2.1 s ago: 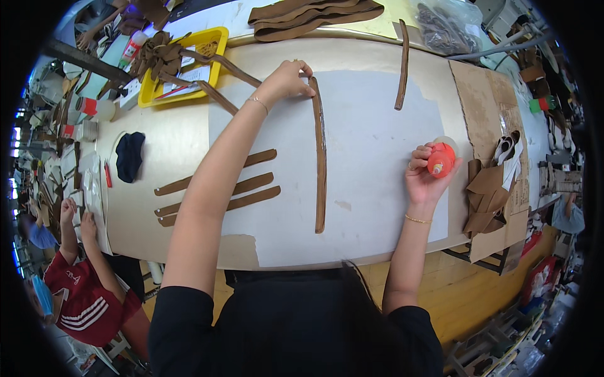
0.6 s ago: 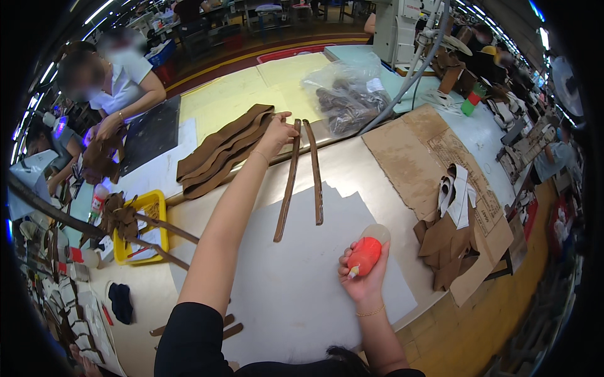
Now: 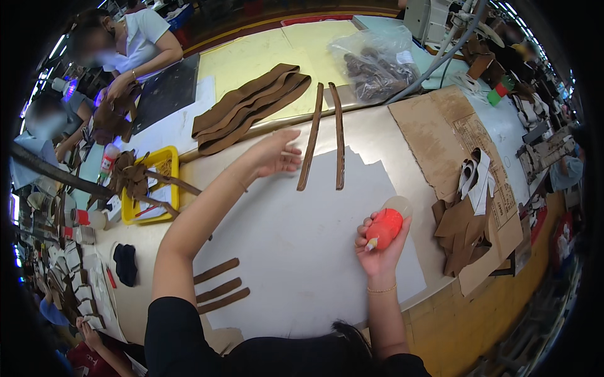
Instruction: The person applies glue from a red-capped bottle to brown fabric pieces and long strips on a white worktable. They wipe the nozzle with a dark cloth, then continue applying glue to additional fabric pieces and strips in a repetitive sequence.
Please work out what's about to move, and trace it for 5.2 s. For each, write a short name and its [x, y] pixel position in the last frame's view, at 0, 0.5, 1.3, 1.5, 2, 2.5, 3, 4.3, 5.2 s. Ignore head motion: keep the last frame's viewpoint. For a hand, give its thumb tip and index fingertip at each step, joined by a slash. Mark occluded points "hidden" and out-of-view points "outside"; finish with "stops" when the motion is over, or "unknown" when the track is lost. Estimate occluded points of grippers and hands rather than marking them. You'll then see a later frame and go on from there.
red-capped glue bottle: [388, 223] [386, 221] [387, 222] [385, 220] [434, 238] [475, 278] [473, 280] [444, 309] [462, 346]
long narrow brown strip: [312, 138] [319, 138] [325, 135] stops
brown fabric loop with white lining: [467, 205] [467, 205] [467, 205] [467, 205] [467, 205] [455, 193] [464, 190] [346, 271] [357, 264]
left hand: [299, 129]/[296, 134] [317, 146]/[313, 153] [312, 100]/[310, 111] [313, 97]/[312, 107] [439, 160]/[425, 169] [469, 148]/[461, 151] [496, 163]/[487, 155] [313, 282]/[299, 240] [291, 262]/[298, 246]
right hand: [410, 217]/[378, 217] [410, 214]/[378, 215] [410, 216]/[382, 213] [408, 216]/[379, 212] [454, 241]/[430, 227] [484, 287]/[479, 267] [482, 290]/[475, 269] [478, 311]/[444, 289] [484, 366]/[486, 302]

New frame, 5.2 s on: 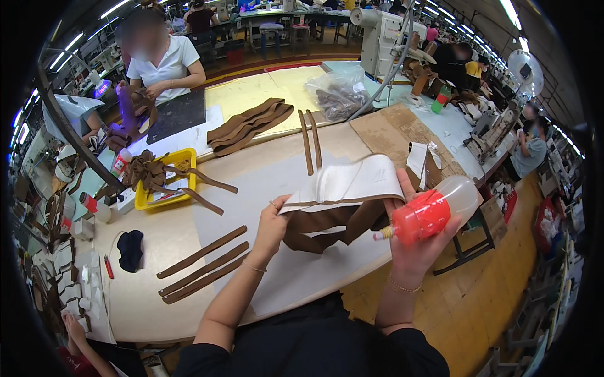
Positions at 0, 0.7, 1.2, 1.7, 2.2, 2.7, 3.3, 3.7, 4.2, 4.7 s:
red-capped glue bottle: [432, 211] [391, 204] [409, 201] [428, 216] [433, 215] [399, 206] [388, 195] [390, 189] [405, 193] [403, 193]
brown fabric loop with white lining: [340, 196] [308, 207] [307, 209] [330, 136] [339, 226] [332, 234] stops
brown fabric loop with white lining: hidden hidden hidden hidden [341, 264] [341, 251] [354, 232] [353, 231] [354, 224] [351, 233]
left hand: [293, 207]/[297, 195] [287, 170]/[284, 178] [266, 176]/[288, 159] [326, 82]/[339, 86] [319, 243]/[322, 244] [302, 258]/[296, 259] [313, 261]/[305, 258] [345, 193]/[341, 196] [348, 182]/[351, 189] [356, 189]/[358, 197]
right hand: [462, 216]/[429, 175] [405, 199]/[376, 204] [422, 207]/[403, 222] [443, 217]/[424, 222] [455, 217]/[434, 221] [426, 210]/[401, 216] [408, 199]/[377, 200] [410, 196]/[383, 194] [417, 205]/[395, 204] [357, 213]/[364, 209]

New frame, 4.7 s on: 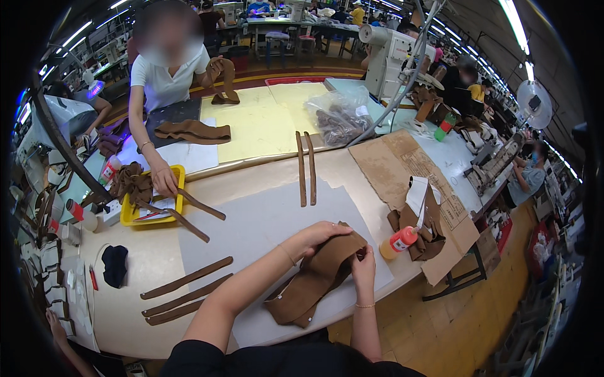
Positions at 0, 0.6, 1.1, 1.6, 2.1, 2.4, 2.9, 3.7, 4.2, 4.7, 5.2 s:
red-capped glue bottle: [398, 242] [398, 242] [398, 242] [404, 239] [388, 228] [382, 224] [346, 217] [313, 181] [316, 182] [315, 182] [315, 205]
brown fabric loop with white lining: [319, 271] [300, 266] [275, 292] [277, 273] [274, 267] [264, 265] [255, 258] [258, 261] [259, 261] [257, 260] [256, 257]
brown fabric loop with white lining: [342, 273] [353, 282] [349, 281] [324, 283] stops
left hand: [351, 227]/[352, 235] [296, 250]/[309, 235] [283, 331]/[274, 261] [288, 271]/[286, 243] [284, 263]/[278, 237] [266, 256]/[268, 235] [267, 260]/[266, 232] [273, 279]/[271, 243] [274, 278]/[273, 245] [272, 280]/[272, 247] [272, 274]/[270, 245]
right hand: [350, 248]/[358, 243] [367, 298]/[377, 282] [372, 243]/[382, 242] [420, 239]/[388, 218] [405, 226]/[386, 217] [364, 226]/[374, 212] [359, 225]/[355, 200] [338, 202]/[341, 144] [338, 199]/[342, 143] [337, 192]/[338, 141] [346, 219]/[332, 172]

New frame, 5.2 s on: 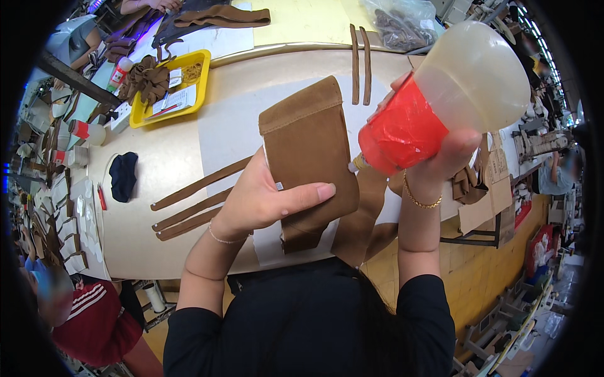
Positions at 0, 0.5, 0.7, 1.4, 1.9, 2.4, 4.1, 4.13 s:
red-capped glue bottle: [439, 102] [462, 115] [447, 84] [404, 43] [419, 93] [454, 112] [384, 96] [383, 97]
brown fabric loop with white lining: [310, 160] [314, 170] [304, 154] [305, 170] [304, 164] [311, 172] [302, 169] [303, 171]
left hand: [333, 190]/[330, 146] [321, 167]/[324, 142] [323, 182]/[313, 139] [323, 216]/[326, 161] [323, 204]/[325, 153] [297, 152]/[308, 129] [317, 163]/[322, 134] [317, 163]/[325, 135]
right hand: [463, 136]/[423, 69] [510, 133]/[431, 88] [495, 96]/[429, 51] [456, 39]/[389, 5] [459, 101]/[390, 56] [509, 117]/[415, 89] [397, 118]/[349, 83] [391, 122]/[348, 88]

